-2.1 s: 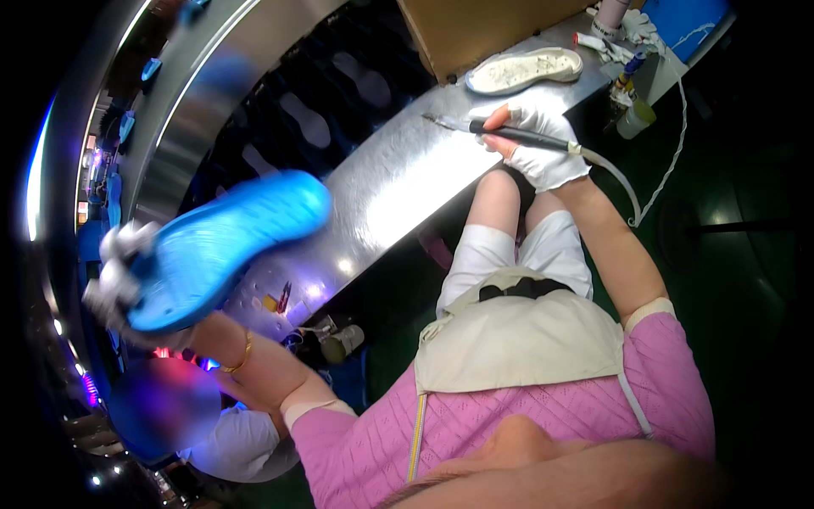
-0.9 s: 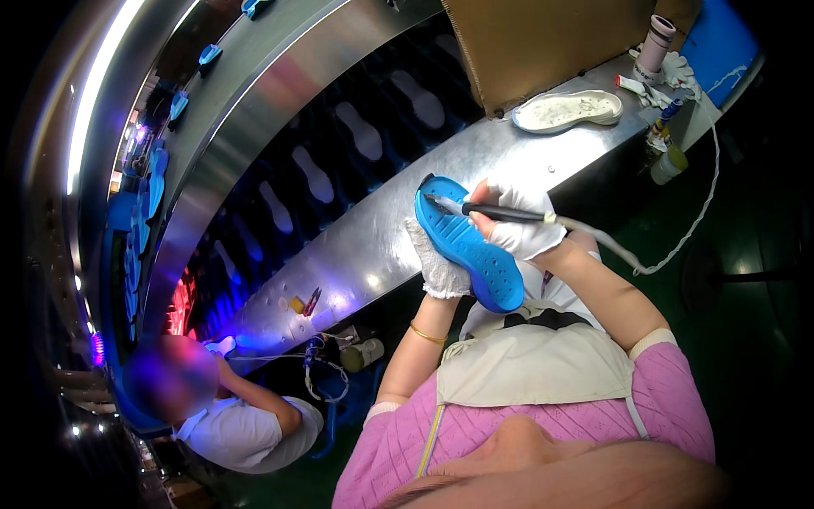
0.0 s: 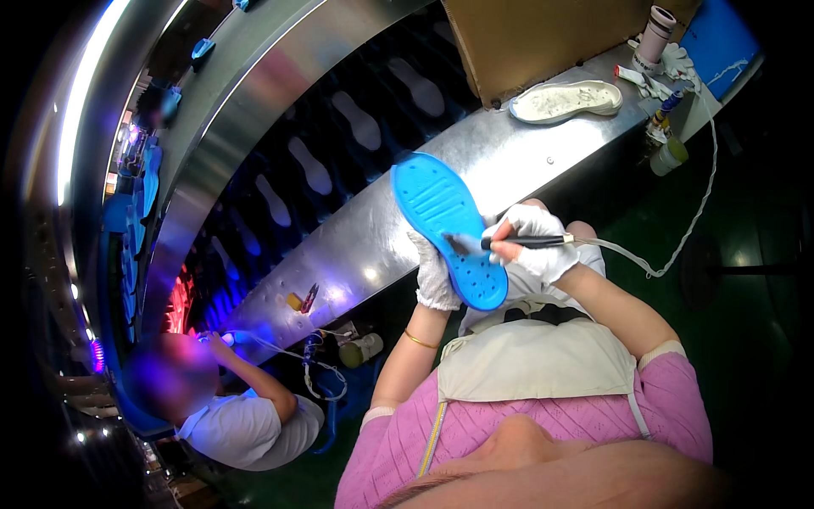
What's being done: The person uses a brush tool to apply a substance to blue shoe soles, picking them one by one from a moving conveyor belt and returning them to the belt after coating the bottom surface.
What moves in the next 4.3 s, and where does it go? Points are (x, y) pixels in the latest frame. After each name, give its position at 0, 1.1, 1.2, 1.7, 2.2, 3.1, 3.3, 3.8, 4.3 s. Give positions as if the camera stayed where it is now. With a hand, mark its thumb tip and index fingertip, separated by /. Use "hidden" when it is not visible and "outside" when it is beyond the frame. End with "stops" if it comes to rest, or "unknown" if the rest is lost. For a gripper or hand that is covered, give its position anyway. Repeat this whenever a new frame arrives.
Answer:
black-handled brush with feed tube: (515, 242) (502, 229) (499, 221) (497, 224) (512, 200) (505, 206) (490, 246) (506, 217) (510, 228)
blue shoe sole: (448, 230) (408, 176) (420, 173) (428, 179) (391, 169) (461, 221) (442, 212) (434, 212) (414, 172)
left hand: (405, 233)/(459, 212) (367, 208)/(428, 163) (379, 187)/(438, 164) (408, 151)/(436, 164) (351, 165)/(394, 151) (408, 209)/(457, 188) (397, 203)/(436, 178) (379, 210)/(417, 179) (374, 219)/(418, 176)
right hand: (494, 250)/(498, 243) (493, 258)/(486, 248) (486, 246)/(481, 237) (484, 243)/(481, 235) (499, 222)/(499, 213) (487, 216)/(487, 200) (475, 246)/(471, 233) (483, 228)/(482, 218) (486, 236)/(483, 230)

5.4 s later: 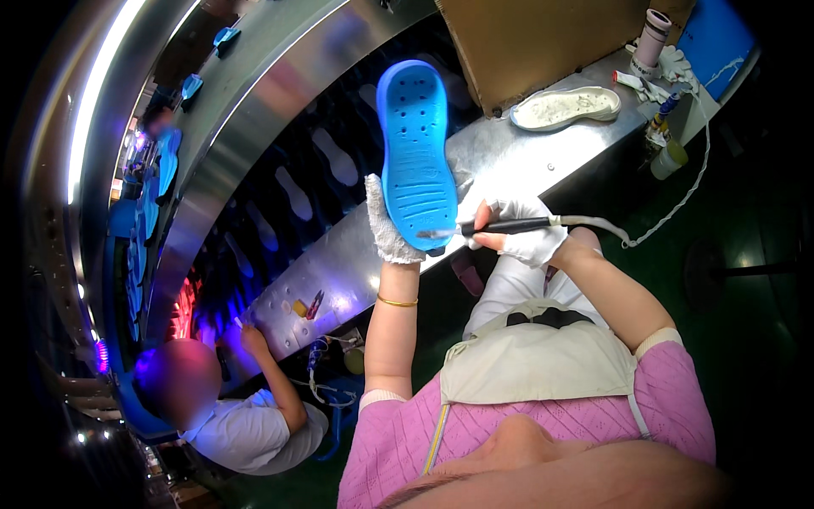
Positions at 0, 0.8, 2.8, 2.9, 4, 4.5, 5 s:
black-handled brush with feed tube: (499, 227) (509, 204) (530, 200) (551, 183) (488, 217) (514, 207) (540, 202)
blue shoe sole: (417, 157) (467, 192) (402, 148) (359, 88) outside stops
blue shoe sole: hidden hidden (131, 149) (131, 149) (158, 151) (205, 228) (305, 332)
left hand: (364, 180)/(414, 154) (427, 166)/(459, 177) (289, 121)/(385, 86) (269, 75)/(363, 41) (163, 177)/(158, 174) (81, 298)/(103, 281) (113, 406)/(139, 406)
right hand: (478, 244)/(477, 230) (504, 229)/(500, 223) (537, 204)/(539, 198) (537, 206)/(540, 201) (465, 230)/(465, 217) (495, 215)/(498, 201) (511, 205)/(512, 188)

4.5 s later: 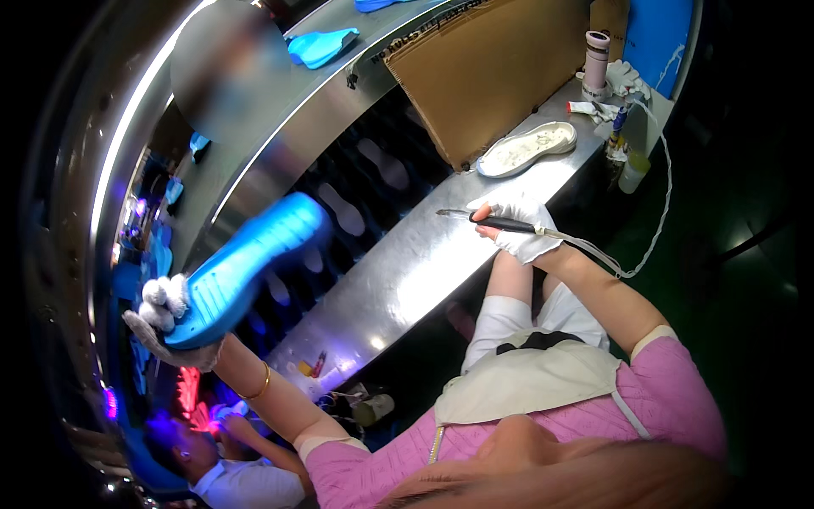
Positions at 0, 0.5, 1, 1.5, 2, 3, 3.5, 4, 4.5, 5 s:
black-handled brush with feed tube: (499, 223) (518, 213) (521, 202) (532, 213) (479, 228) (492, 304) (510, 260) (481, 294) (488, 257) (487, 262)
blue shoe sole: (244, 270) (336, 348) (341, 369) (445, 335) (457, 287) (454, 311) (447, 274) (390, 272) (376, 263) (416, 240)
left hand: (137, 309)/(162, 295) (166, 376)/(197, 364) (193, 343)/(202, 308) (391, 293)/(434, 257) (399, 276)/(438, 236) (398, 288)/(451, 253) (408, 283)/(457, 249) (362, 291)/(393, 233) (343, 306)/(389, 226) (386, 224)/(438, 215)
right hand: (485, 233)/(484, 220) (496, 222)/(493, 207) (505, 214)/(503, 192) (514, 225)/(516, 206) (464, 239)/(466, 226) (482, 310)/(480, 302) (492, 279)/(489, 271) (472, 300)/(466, 292) (477, 272)/(477, 267) (483, 288)/(474, 279)

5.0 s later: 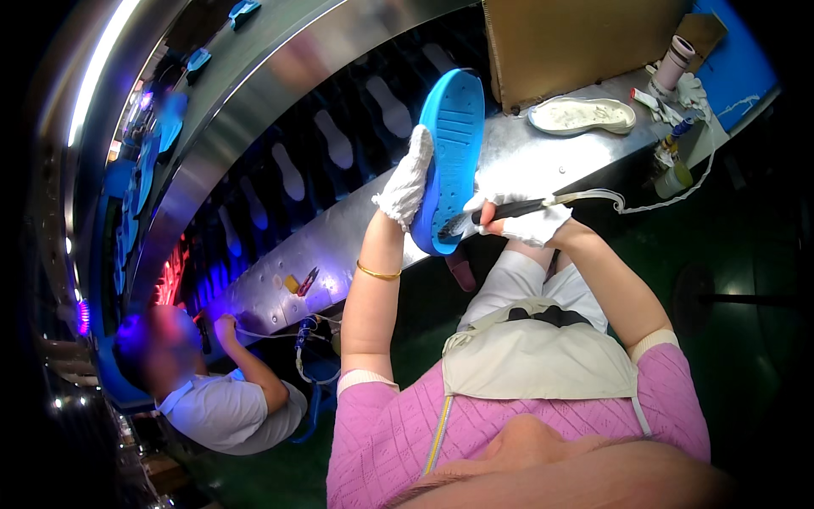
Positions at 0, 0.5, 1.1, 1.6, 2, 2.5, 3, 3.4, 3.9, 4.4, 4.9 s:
black-handled brush with feed tube: (504, 211) (511, 200) (520, 188) (498, 223) (498, 237) (514, 207) (494, 251) (495, 235) (510, 240) (490, 236) (507, 205)
blue shoe sole: (448, 163) (443, 179) (406, 193) (469, 219) (443, 205) (435, 189) (421, 158) (411, 153) (401, 147) (444, 153) (471, 181)
left hand: (415, 136)/(463, 146) (434, 135)/(451, 155) (365, 173)/(416, 164) (425, 201)/(465, 190) (403, 196)/(439, 175) (380, 213)/(430, 175) (378, 202)/(425, 165) (368, 190)/(413, 152) (356, 176)/(408, 140) (387, 150)/(441, 149) (429, 153)/(450, 168)
right hand: (491, 237)/(484, 225) (494, 220)/(493, 216) (500, 203)/(503, 188) (483, 217)/(480, 206) (479, 239)/(476, 228) (491, 220)/(491, 211) (477, 247)/(478, 245) (475, 244)/(475, 237) (488, 248)/(487, 241) (483, 251)/(477, 241) (496, 228)/(491, 218)

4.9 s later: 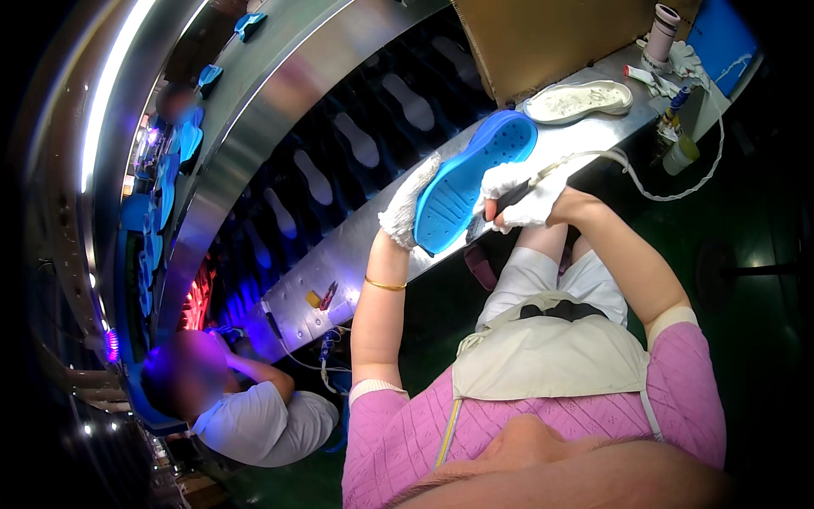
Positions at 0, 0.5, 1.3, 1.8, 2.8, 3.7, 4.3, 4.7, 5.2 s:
black-handled brush with feed tube: (505, 201) (495, 211) (495, 202) (505, 146) (547, 176) (540, 169) (545, 190) (486, 197) (488, 224)
blue shoe sole: (469, 181) (417, 152) (419, 168) (442, 196) (189, 5) stops
blue shoe sole: hidden (190, 133) (190, 133) (190, 133) (190, 133) (204, 198) (443, 279) (461, 248) (466, 250)
left hand: (426, 159)/(449, 171) (382, 172)/(430, 149) (383, 193)/(421, 162) (400, 207)/(457, 181) (268, 57)/(267, 38) (155, 281)/(159, 246) (378, 237)/(431, 218) (385, 235)/(434, 197) (400, 234)/(444, 201)
right hand: (496, 225)/(491, 216) (475, 225)/(476, 214) (466, 220)/(469, 210) (477, 159)/(479, 151) (525, 181)/(525, 165) (515, 178)/(518, 164) (523, 199)/(528, 186) (466, 209)/(474, 192) (467, 240)/(468, 224)

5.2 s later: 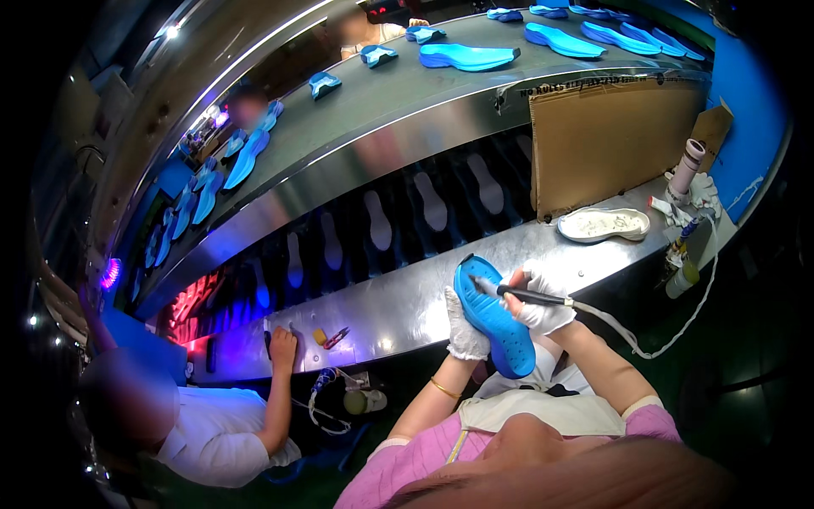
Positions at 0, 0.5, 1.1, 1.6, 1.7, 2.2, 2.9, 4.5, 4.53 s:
black-handled brush with feed tube: (524, 295) (509, 331) (546, 303) (520, 310) (527, 305) (537, 283) (523, 304) (541, 271) (545, 275)
blue shoe sole: (493, 318) (482, 321) (491, 298) (451, 264) (449, 264) (430, 230) (481, 255) (494, 293) (494, 300)
left hand: (445, 289)/(486, 274) (437, 282)/(482, 275) (458, 291)/(500, 284) (415, 277)/(479, 244) (410, 282)/(476, 241) (390, 266)/(464, 209) (471, 231)/(492, 246) (459, 283)/(503, 272) (459, 286)/(502, 274)
right hand: (503, 304)/(508, 291) (498, 329)/(498, 322) (524, 313)/(523, 306) (505, 312)/(505, 306) (515, 310)/(513, 304) (521, 289)/(523, 280) (513, 320)/(510, 313) (521, 279)/(527, 266) (526, 278)/(533, 266)

